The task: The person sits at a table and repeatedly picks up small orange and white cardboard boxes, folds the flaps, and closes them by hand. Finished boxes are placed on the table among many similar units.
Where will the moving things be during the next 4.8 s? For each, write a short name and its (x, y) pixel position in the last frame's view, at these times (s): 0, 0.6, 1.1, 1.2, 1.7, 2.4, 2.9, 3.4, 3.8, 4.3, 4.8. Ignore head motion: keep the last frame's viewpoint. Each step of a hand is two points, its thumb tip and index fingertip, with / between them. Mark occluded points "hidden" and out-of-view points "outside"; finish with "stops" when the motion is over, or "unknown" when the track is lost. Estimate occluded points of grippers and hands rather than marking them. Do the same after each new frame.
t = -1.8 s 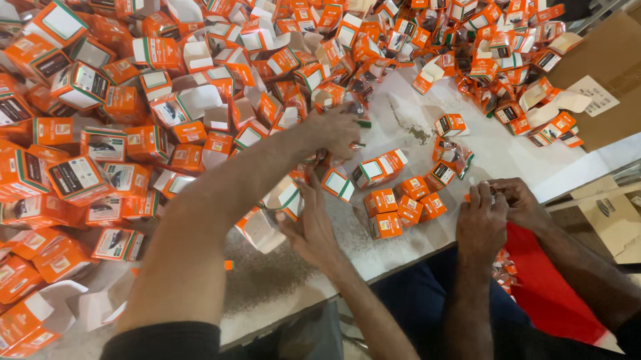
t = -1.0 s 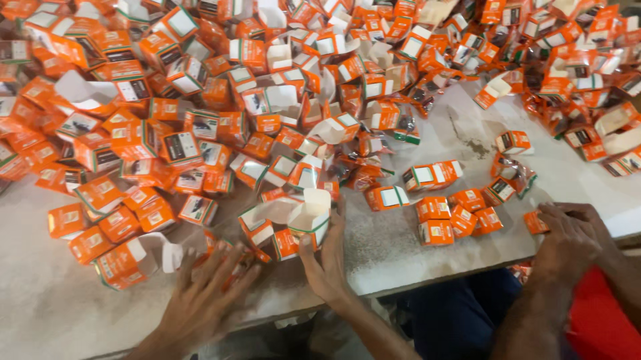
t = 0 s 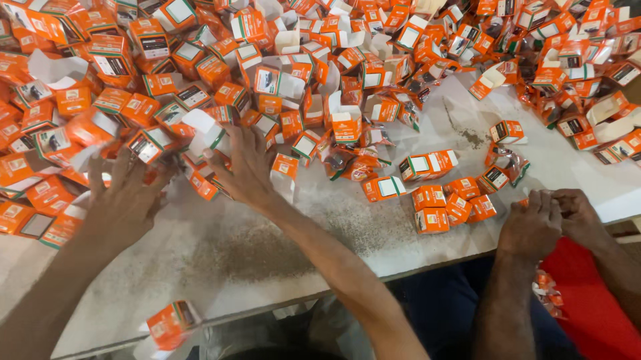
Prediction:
small orange and white box: (283, 174) (320, 208) (335, 235) (339, 235) (326, 235) (319, 232) (320, 234) (313, 235) (319, 235) (322, 241) (316, 243)
orange and clear plastic packet: hidden (339, 161) (343, 171) (344, 173) (290, 219) (312, 242) (310, 241) hidden hidden hidden hidden
left hand: (161, 199)/(170, 169) (266, 191)/(278, 178) (329, 175)/(352, 143) (324, 184)/(349, 157) (273, 234)/(283, 217) (306, 248)/(315, 235) (309, 233)/(307, 226) (304, 228)/(311, 232) (308, 235)/(313, 221) (308, 257)/(315, 241) (294, 270)/(305, 257)
right hand: (202, 153)/(225, 120) (312, 229)/(327, 193) (325, 252)/(344, 225) (326, 251)/(348, 223) (314, 253)/(333, 226) (303, 257)/(322, 230) (305, 258)/(324, 229) (304, 257)/(310, 232) (305, 258)/(316, 236) (314, 256)/(340, 233) (306, 258)/(333, 224)

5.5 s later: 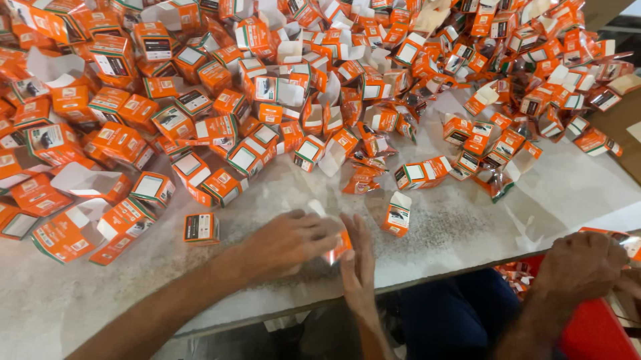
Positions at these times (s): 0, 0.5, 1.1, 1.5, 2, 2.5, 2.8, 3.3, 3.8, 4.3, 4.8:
small orange and white box: (335, 240) (323, 246) (328, 243) (328, 234) (319, 242) (320, 239) (316, 241) (316, 248) (320, 248) hidden hidden
orange and clear plastic packet: (362, 181) (366, 183) (319, 251) (319, 240) (316, 245) hidden hidden hidden hidden hidden hidden
left hand: (303, 250)/(329, 241) (356, 192)/(374, 178) (307, 258)/(312, 245) (318, 259)/(324, 235) (312, 250)/(309, 216) (311, 244)/(315, 229) (312, 236)/(311, 237) (308, 266)/(320, 247) (293, 269)/(312, 260) (190, 201)/(186, 175) (296, 226)/(287, 203)
right hand: (345, 251)/(356, 220) (316, 263)/(332, 235) (313, 265)/(325, 237) (308, 261)/(323, 237) (308, 262)/(325, 237) (311, 261)/(322, 236) (310, 261)/(319, 239) (316, 261)/(340, 242) (314, 263)/(337, 233) (301, 266)/(340, 222) (326, 265)/(324, 237)

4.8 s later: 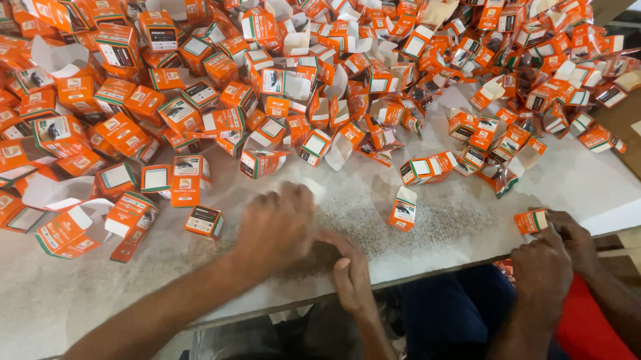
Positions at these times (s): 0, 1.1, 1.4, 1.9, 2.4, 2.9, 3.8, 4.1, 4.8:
small orange and white box: (303, 195) (328, 238) (324, 239) (331, 238) (330, 231) (323, 233) (327, 243) (323, 242) hidden
orange and clear plastic packet: (376, 154) (334, 199) (314, 210) (329, 237) (326, 235) (322, 235) hidden hidden hidden
left hand: (304, 220)/(296, 198) (330, 209)/(341, 189) (309, 228)/(312, 200) (321, 256)/(332, 227) (329, 239)/(330, 229) (321, 229)/(315, 223) (316, 244)/(336, 226) (318, 254)/(329, 239) (239, 203)/(246, 180)
right hand: (334, 259)/(331, 231) (330, 249)/(348, 217) (326, 249)/(339, 226) (326, 252)/(339, 225) (322, 253)/(342, 224) (314, 258)/(344, 223) (321, 255)/(331, 238) (320, 254)/(342, 235) (311, 256)/(352, 217)

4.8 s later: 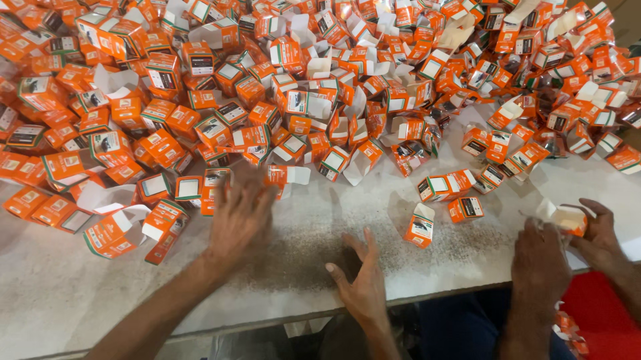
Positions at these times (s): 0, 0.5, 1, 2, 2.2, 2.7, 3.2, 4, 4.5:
small orange and white box: (281, 180) (285, 187) (347, 247) (352, 244) (355, 239) (348, 244) (346, 240) (342, 251) (347, 252)
orange and clear plastic packet: (410, 156) (410, 156) (416, 156) (346, 256) (348, 252) (347, 244) hidden hidden hidden
left hand: (263, 212)/(270, 190) (286, 198)/(293, 179) (402, 171)/(413, 157) (335, 267)/(343, 261) (334, 264)/(347, 239) (345, 244)/(338, 214) (341, 244)/(342, 234) (333, 265)/(350, 245) (320, 262)/(340, 257)
right hand: (329, 266)/(369, 230) (329, 266)/(362, 227) (341, 262)/(362, 241) (348, 268)/(357, 239) (345, 264)/(356, 239) (340, 263)/(361, 238) (340, 262)/(352, 238) (342, 263)/(364, 249) (341, 263)/(364, 249)

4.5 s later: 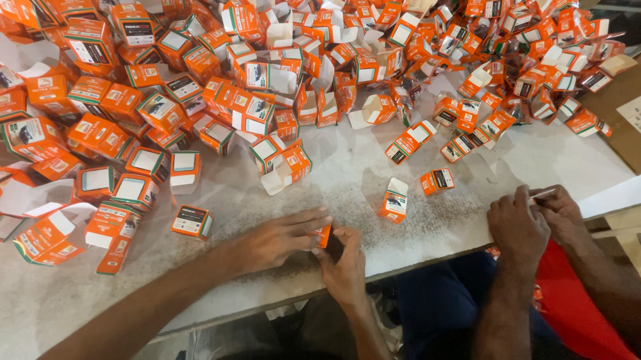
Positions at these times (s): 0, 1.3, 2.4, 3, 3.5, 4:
small orange and white box: (322, 235) (197, 176) stops
small orange and white box: (394, 201) (343, 219) (329, 229) (329, 223) (324, 225) (323, 226)
left hand: (293, 249)/(313, 243) (356, 124)/(365, 112) (317, 239)/(320, 230) (319, 224)/(322, 216) stops
right hand: (315, 247)/(338, 231) (336, 238)/(352, 210) (320, 249)/(333, 221) (320, 248)/(336, 217) (325, 246)/(328, 226) (322, 248)/(324, 229)

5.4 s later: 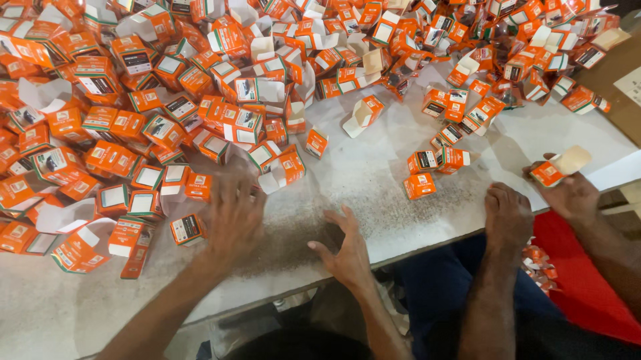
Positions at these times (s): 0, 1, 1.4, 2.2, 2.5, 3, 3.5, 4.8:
small orange and white box: hidden (358, 216) (359, 212) (338, 221) (333, 226) (340, 237) (325, 232) (322, 224)
orange and clear plastic packet: hidden hidden hidden (345, 157) (350, 152) (324, 229) (326, 239) hidden
left hand: (262, 215)/(266, 196) (424, 100)/(435, 62) (409, 92)/(417, 62) (340, 162)/(366, 133) (345, 155)/(360, 132) (310, 235)/(311, 227) (316, 245)/(322, 223) (318, 220)/(320, 218)
right hand: (311, 244)/(345, 206) (348, 227)/(361, 208) (348, 221)/(363, 201) (330, 234)/(345, 209) (328, 239)/(340, 213) (320, 247)/(329, 219) (320, 247)/(324, 218) (317, 241)/(324, 219)

